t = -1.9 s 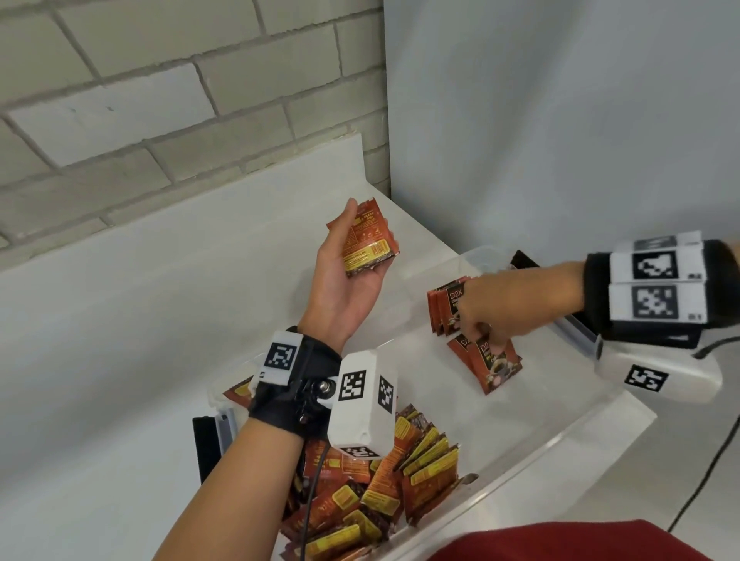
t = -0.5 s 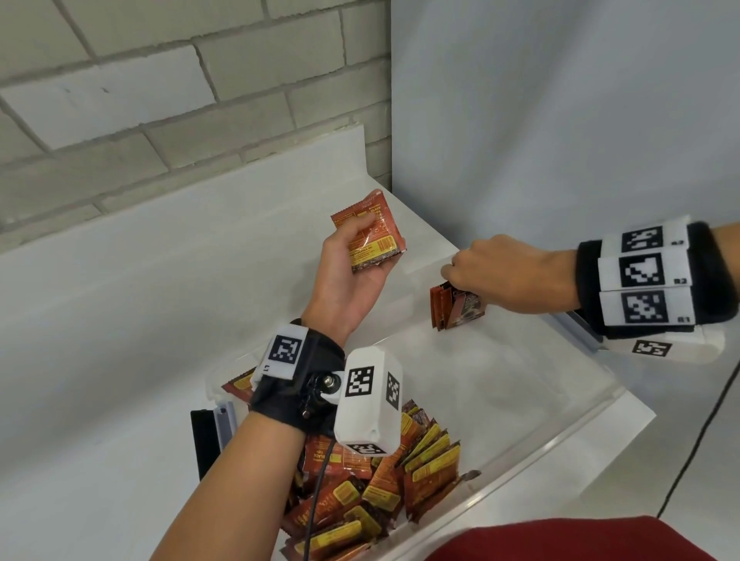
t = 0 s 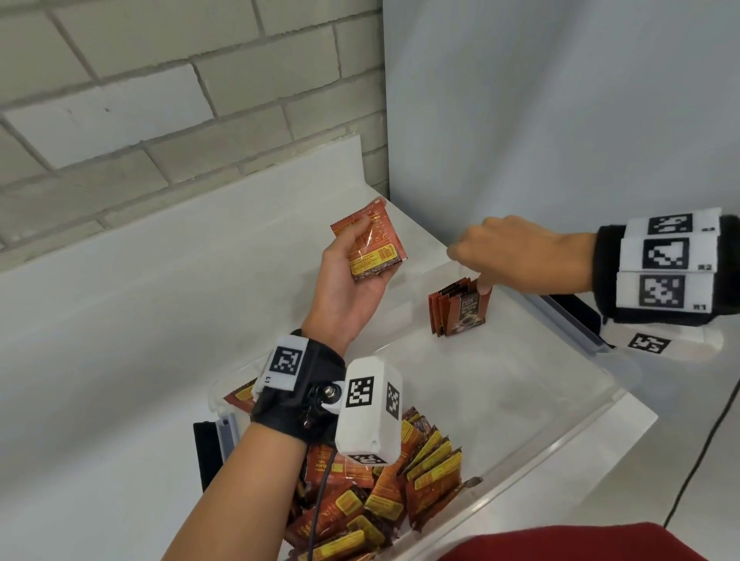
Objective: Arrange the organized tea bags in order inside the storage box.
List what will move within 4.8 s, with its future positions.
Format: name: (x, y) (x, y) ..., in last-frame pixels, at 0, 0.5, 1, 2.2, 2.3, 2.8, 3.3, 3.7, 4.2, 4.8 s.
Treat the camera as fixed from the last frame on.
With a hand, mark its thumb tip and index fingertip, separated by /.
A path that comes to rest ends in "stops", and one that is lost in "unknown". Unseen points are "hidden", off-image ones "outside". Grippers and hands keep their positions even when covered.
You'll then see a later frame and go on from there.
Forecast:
red coffee sachet: (371, 241) (388, 245) (430, 229) (472, 301) (473, 309) (474, 315) (468, 308) stops
left hand: (372, 220)/(379, 208) (386, 217)/(409, 198) (396, 212)/(418, 216) (433, 351)/(424, 325) (438, 353)/(424, 322) (447, 351)/(465, 332) (447, 344)/(466, 313) (452, 343)/(470, 306) (457, 344)/(472, 306) (426, 367)/(441, 349)
right hand: (478, 281)/(484, 266) (400, 252)/(405, 225) (441, 216)/(436, 204) (487, 277)/(487, 279) (483, 286)/(489, 293) (491, 301)/(486, 301) (486, 341)/(492, 336) (481, 343)/(484, 335) (477, 341)/(481, 335) (451, 415)/(434, 395)

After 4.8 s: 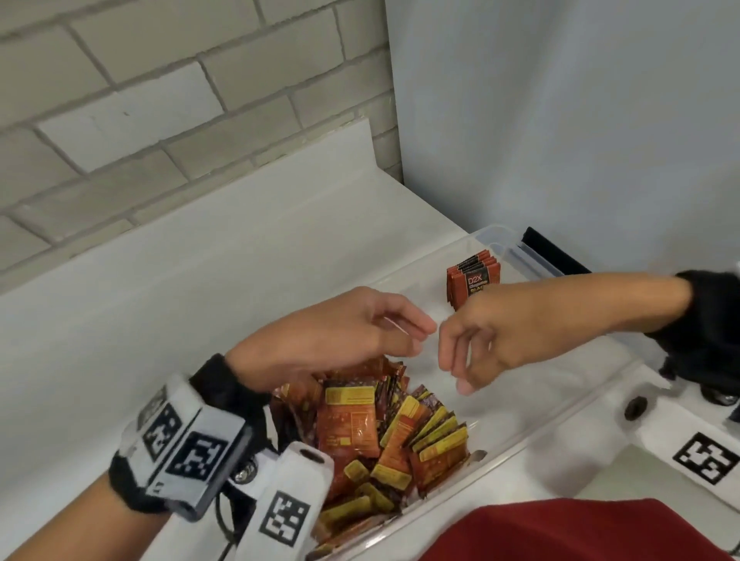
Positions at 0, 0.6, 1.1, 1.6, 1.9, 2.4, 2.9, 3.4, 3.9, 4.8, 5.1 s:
bunch of orange-red sachets: (405, 437) (405, 441) (387, 437) (357, 234) (331, 139) (326, 171) (350, 201) (356, 214) (363, 208) (374, 206) (368, 200)
left hand: (426, 345)/(442, 327) (362, 492)/(397, 418) (351, 409)/(373, 399) (296, 161)/(333, 184) (359, 151)/(324, 124) (330, 165)/(340, 148) (363, 209)/(364, 179) (345, 185)/(353, 184) (342, 192)/(353, 180) (330, 185)/(349, 187) (336, 181)/(348, 188)
right hand: (452, 390)/(436, 372) (434, 440)/(426, 409) (425, 403)/(419, 399) (384, 221)/(367, 212) (361, 150)/(337, 152) (342, 169)/(342, 194) (373, 180)/(364, 168) (374, 219)/(363, 197) (391, 210)/(382, 184) (391, 206)/(384, 181) (383, 203)/(374, 179)

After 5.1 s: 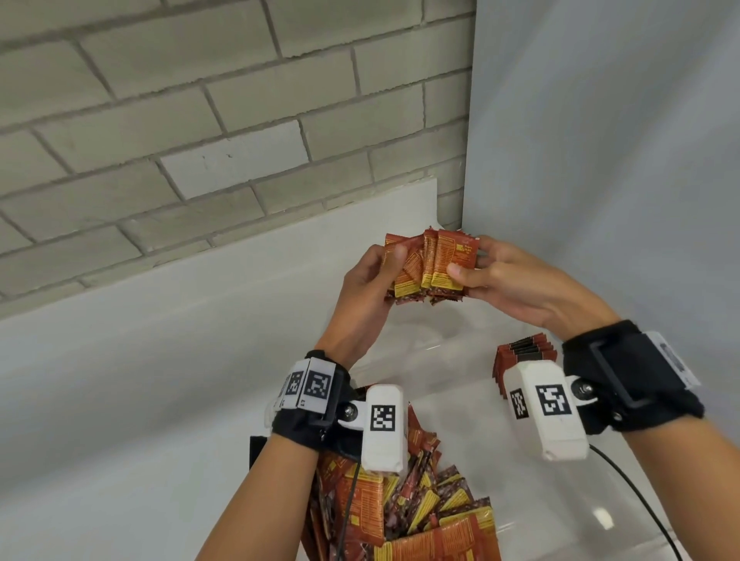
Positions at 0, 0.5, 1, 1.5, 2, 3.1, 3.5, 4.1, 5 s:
bunch of orange-red sachets: (429, 266) (414, 278) (403, 277) (425, 291) (417, 285) (415, 296) (420, 298) (422, 288) (392, 276)
left hand: (403, 247)/(411, 250) (434, 290)/(424, 264) (436, 282)/(433, 266) (438, 266)/(443, 261) (406, 229)/(419, 239) (419, 250)/(446, 267) (406, 241)/(455, 273) (444, 291)/(456, 290) (402, 250)/(430, 259)
right hand: (444, 272)/(439, 247) (426, 279)/(413, 261) (418, 323)/(372, 280) (403, 332)/(383, 251) (389, 327)/(412, 215) (400, 336)/(395, 258) (401, 343)/(394, 264) (408, 336)/(407, 251) (458, 253)/(448, 244)

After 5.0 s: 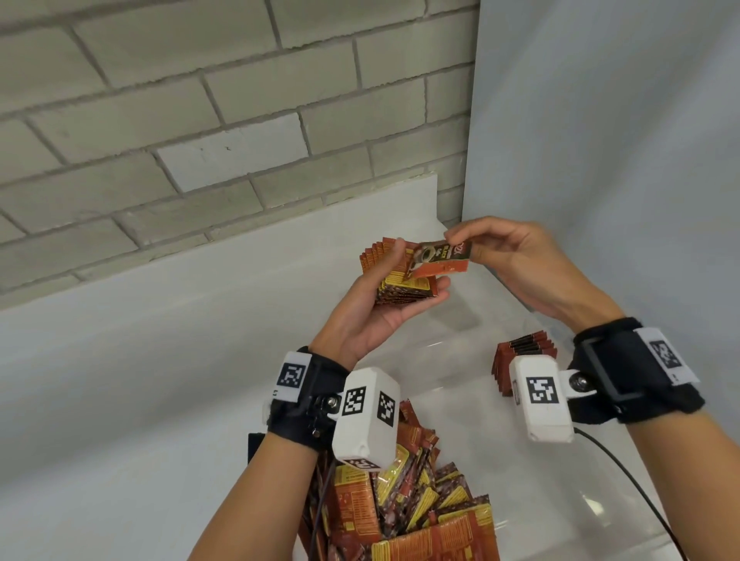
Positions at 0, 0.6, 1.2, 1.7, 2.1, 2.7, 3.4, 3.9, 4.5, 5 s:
bunch of orange-red sachets: (393, 272) (377, 263) (395, 263) (394, 263) (396, 264) (406, 271) (408, 279) (399, 273) (395, 263) (393, 263)
red coffee sachet: (439, 258) (421, 256) (513, 331) (531, 378) (532, 382) (534, 386) (531, 383) (531, 383) (531, 383) hidden
red coffee sachet: hidden hidden hidden hidden hidden hidden (441, 279) (445, 281) (468, 303) (534, 394)
left hand: (403, 246)/(431, 255) (408, 265)/(414, 247) (405, 244)/(420, 246) (403, 245)/(418, 250) (409, 255)/(418, 254) (422, 269)/(424, 256) (424, 254)/(449, 259) (429, 270)/(439, 253) (409, 248)/(423, 242) (405, 244)/(419, 241)
right hand: (459, 249)/(450, 240) (448, 257)/(437, 253) (527, 310)/(509, 308) (528, 360)/(519, 360) (532, 359)/(521, 358) (533, 358)/(526, 360) (459, 267)/(455, 254) (482, 282)/(463, 266) (483, 309)/(476, 297) (536, 381)/(538, 366)

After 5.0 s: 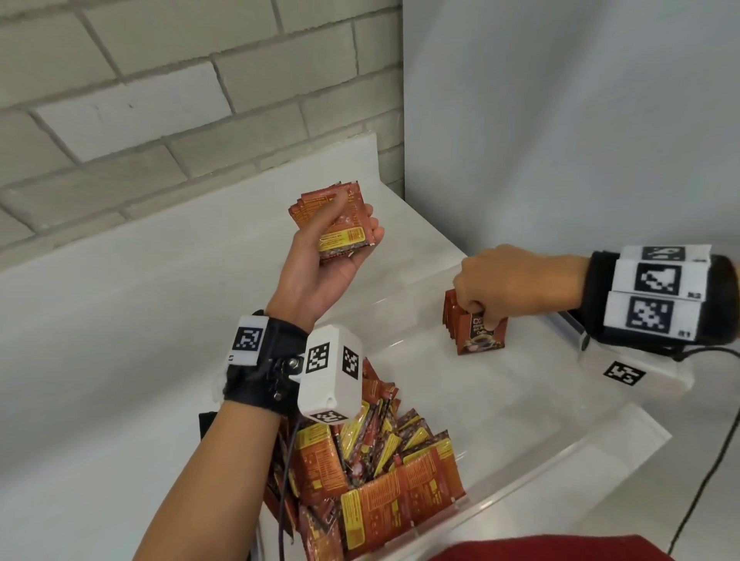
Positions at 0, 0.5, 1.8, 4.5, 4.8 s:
red coffee sachet: hidden hidden (364, 227) (497, 357) (479, 325)
left hand: (345, 198)/(360, 195) (345, 199)/(360, 197) (373, 221)/(378, 200) (350, 197)/(364, 190) (352, 198)/(365, 193)
right hand: (483, 322)/(484, 306) (484, 289)/(472, 293) (386, 227)/(389, 212) (508, 349)/(506, 339) (495, 289)/(496, 300)

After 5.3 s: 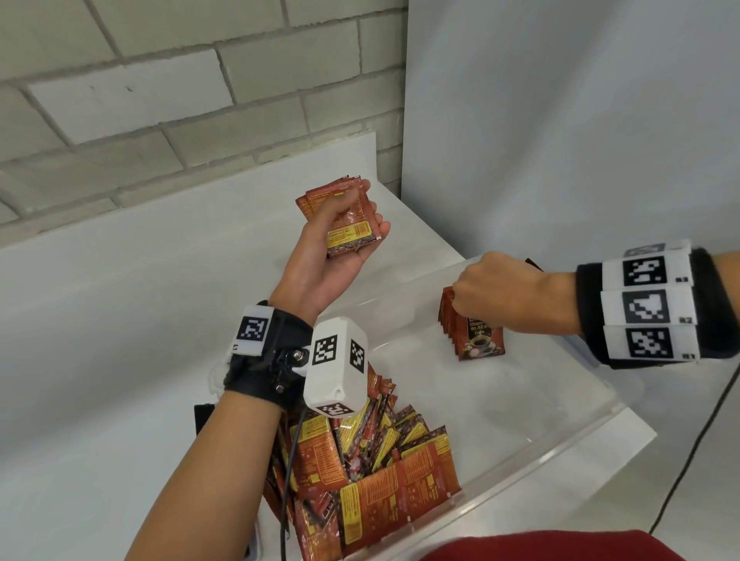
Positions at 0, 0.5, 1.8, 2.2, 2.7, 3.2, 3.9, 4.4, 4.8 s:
bunch of orange-red sachets: (341, 215) (341, 216) (353, 222) (353, 222) (370, 228) (370, 232) (353, 219) (343, 218) (344, 222)
red coffee sachet: (479, 335) (481, 321) (476, 321) (480, 327) (484, 324) (484, 324) (484, 324) (484, 324) hidden
red coffee sachet: hidden hidden hidden hidden hidden (388, 213) (411, 230) (457, 288) (486, 328)
left hand: (355, 197)/(370, 189) (353, 201)/(368, 190) (368, 217)/(372, 199) (370, 216)/(370, 200) (393, 226)/(397, 205) (343, 178)/(399, 205) (385, 214)/(393, 196) (362, 199)/(369, 191) (360, 205)/(368, 194)
right hand: (491, 290)/(493, 304) (484, 373)/(482, 358) (484, 335)/(468, 333) (489, 322)/(476, 321) (425, 246)/(430, 237) (416, 219)/(419, 208) (415, 257)/(408, 246) (474, 283)/(474, 289) (495, 306)/(510, 304)

